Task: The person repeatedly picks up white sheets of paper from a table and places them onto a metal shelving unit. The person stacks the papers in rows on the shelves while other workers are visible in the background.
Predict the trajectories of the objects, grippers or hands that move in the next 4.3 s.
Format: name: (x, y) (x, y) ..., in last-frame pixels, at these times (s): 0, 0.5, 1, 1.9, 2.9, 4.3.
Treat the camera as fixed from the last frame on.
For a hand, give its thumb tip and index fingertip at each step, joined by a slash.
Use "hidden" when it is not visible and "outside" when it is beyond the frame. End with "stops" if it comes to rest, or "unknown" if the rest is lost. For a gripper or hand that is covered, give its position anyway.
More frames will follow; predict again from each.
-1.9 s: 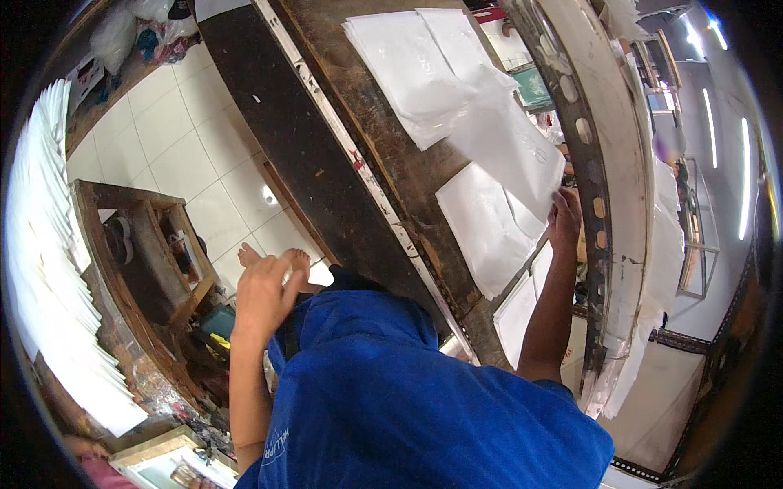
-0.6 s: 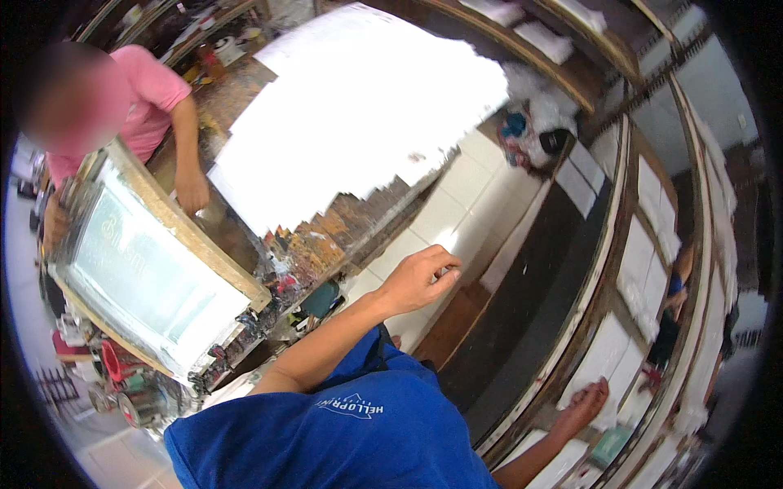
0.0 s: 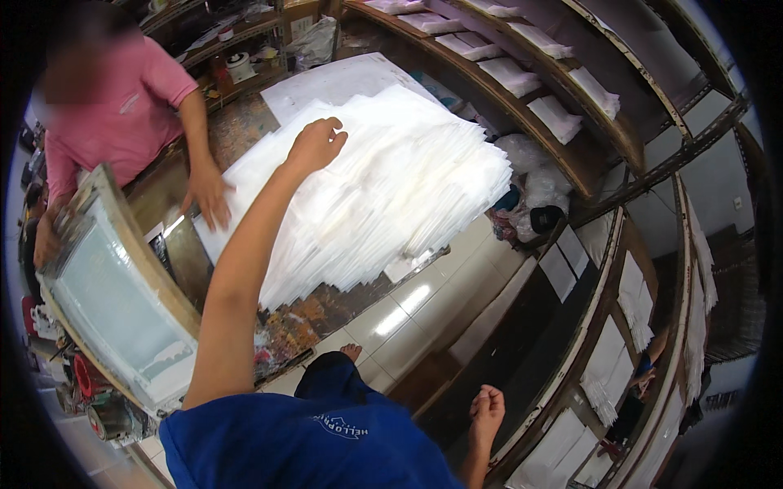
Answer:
white printed plastic sheet: (279, 156) (314, 132) (353, 112) (498, 474) outside (566, 438)
left hand: (342, 134)/(337, 128) (352, 122)/(342, 119) (382, 99)/(383, 91) (440, 480)/(450, 481) (382, 404)/(378, 400) (443, 283)/(442, 281)
right hand: (484, 391)/(483, 389) (456, 417)/(453, 416) (456, 385)/(457, 382) outside outside (472, 373)/(477, 365)

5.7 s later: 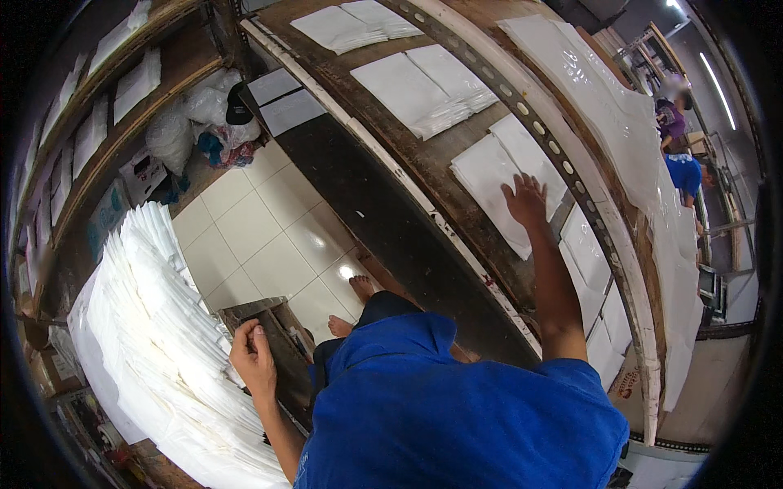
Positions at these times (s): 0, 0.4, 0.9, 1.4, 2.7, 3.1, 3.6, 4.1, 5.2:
white printed plastic sheet: hidden hidden hidden (179, 459) (343, 219) (511, 135) (529, 154) stops
left hand: (257, 328)/(256, 322) (257, 334)/(254, 327) (247, 351)/(243, 347) (157, 413)/(157, 420) (310, 308)/(302, 296) (294, 321)/(287, 315) (313, 305)/(307, 301) (310, 309)/(304, 305) (272, 370)/(267, 367)
right hand: (502, 186)/(516, 176) (509, 204)/(521, 192) (515, 183)/(515, 170) (448, 145)/(446, 132) (387, 210)/(384, 203) (574, 169)/(575, 167) (571, 187)/(572, 187) (575, 173)/(578, 173) (354, 281)/(356, 277)

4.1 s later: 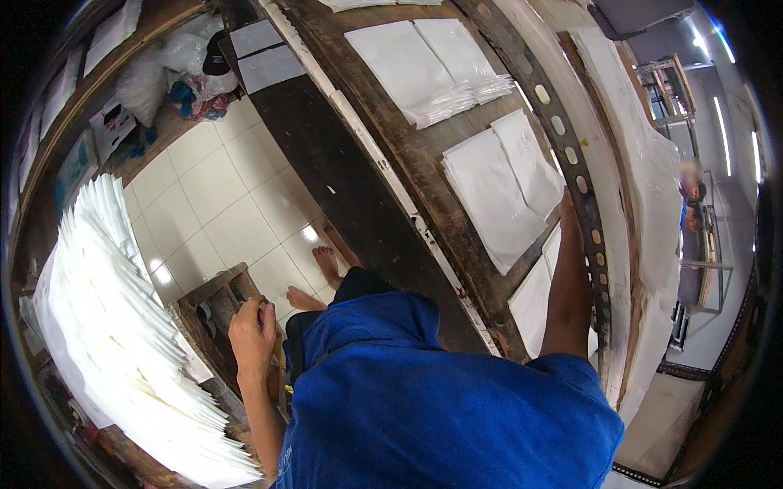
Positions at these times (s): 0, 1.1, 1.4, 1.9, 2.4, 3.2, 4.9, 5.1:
left hand: (269, 308)/(262, 301) (230, 373)/(224, 368) (228, 360)/(221, 357) (219, 352)/(216, 349) (217, 353)/(214, 350) (217, 352)/(214, 350) (226, 354)/(220, 350) (221, 359)/(216, 354)
right hand: (568, 184)/(570, 184) (318, 263)/(319, 258) (334, 255)/(336, 250) (356, 291)/(356, 284) (443, 184)/(448, 166) (431, 163)/(441, 140) (468, 167)/(478, 146) (459, 175)/(475, 150)

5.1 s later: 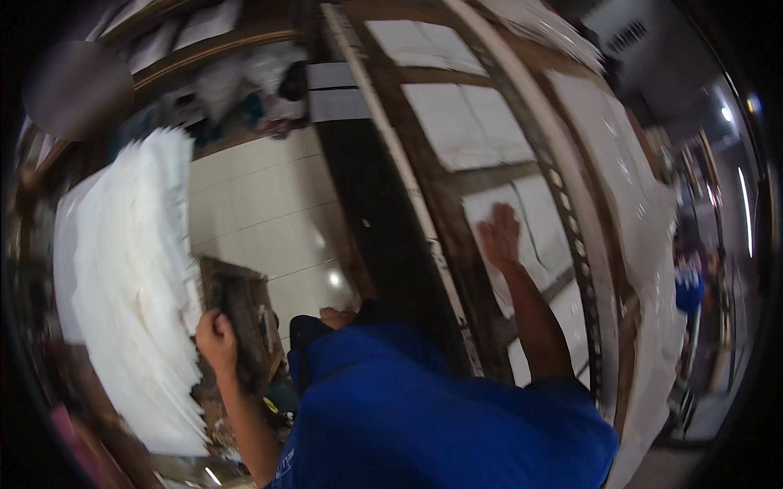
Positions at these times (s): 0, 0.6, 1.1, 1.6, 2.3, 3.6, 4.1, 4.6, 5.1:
white printed plastic sheet: hidden hidden (99, 396) (109, 354) (178, 223) (491, 245) (492, 225) stops
left hand: (222, 317)/(218, 311) (233, 312)/(226, 308) (170, 326)/(165, 319) (104, 287)/(101, 291) (217, 266)/(215, 260) (307, 314)/(303, 301) (309, 317)/(305, 304) (261, 299)/(258, 292) (145, 285)/(144, 282)
right hand: (484, 227)/(502, 208) (491, 222)/(507, 205) (451, 181)/(453, 164) (358, 247)/(354, 236) (234, 260)/(225, 225) (536, 285)/(531, 289) (536, 263)/(540, 259) (320, 259)/(315, 247) (273, 223)/(269, 211)

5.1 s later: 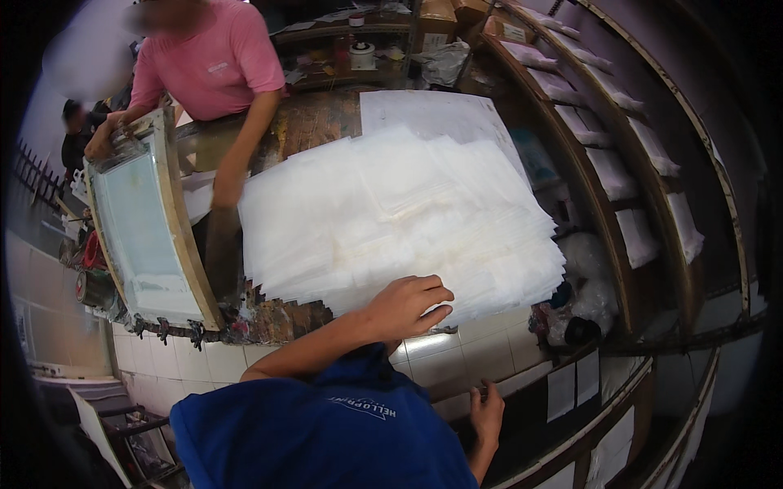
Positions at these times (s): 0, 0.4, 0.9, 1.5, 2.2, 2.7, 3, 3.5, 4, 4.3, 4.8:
white printed plastic sheet: hidden (343, 157) (380, 144) (462, 194) (507, 318) (523, 334) (529, 357) outside outside outside hidden
left hand: (448, 309)/(448, 302) (400, 195)/(394, 180) (435, 146)/(427, 144) (463, 243)/(460, 239) (487, 288)/(502, 290) (505, 293)/(520, 299) (500, 297)/(509, 308) (516, 318)/(515, 330) (505, 318)/(504, 327) (503, 320)/(502, 328) (502, 331)/(504, 333)
right hand: (475, 391)/(484, 382) (474, 377)/(482, 369) (482, 400)/(489, 393) (501, 304)/(508, 280) (531, 372)/(531, 370) (529, 395)/(526, 394) (532, 406)/(534, 402) outside outside outside outside

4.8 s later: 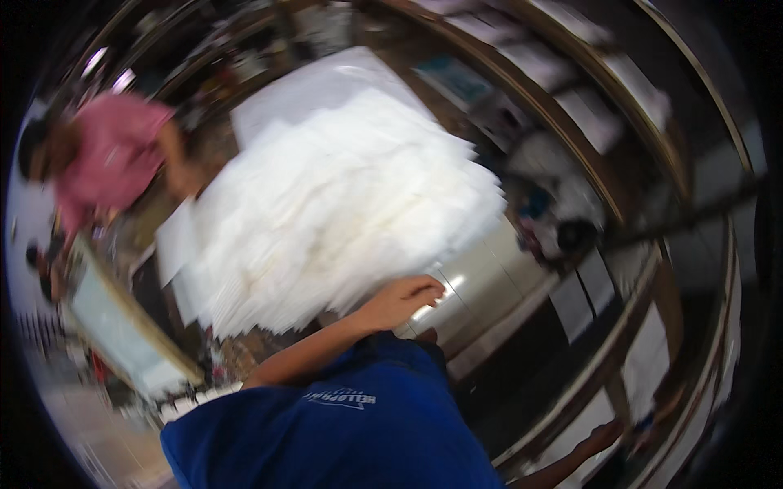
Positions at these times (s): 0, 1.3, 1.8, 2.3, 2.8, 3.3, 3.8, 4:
white printed plastic sheet: hidden (366, 213) (436, 269) (478, 296) (610, 357) (659, 421) (566, 462) (566, 462)
left hand: (432, 292)/(440, 291) (377, 257)/(378, 245) (429, 280)/(455, 285) (428, 244)/(468, 248) (452, 267)/(492, 277) unknown
right hand: (618, 415)/(619, 412) (418, 281)/(419, 251) (492, 302)/(491, 299) (519, 357)/(517, 356) (586, 396)/(589, 394) (567, 459)/(568, 461) (568, 470)/(572, 471) (601, 435)/(602, 434)

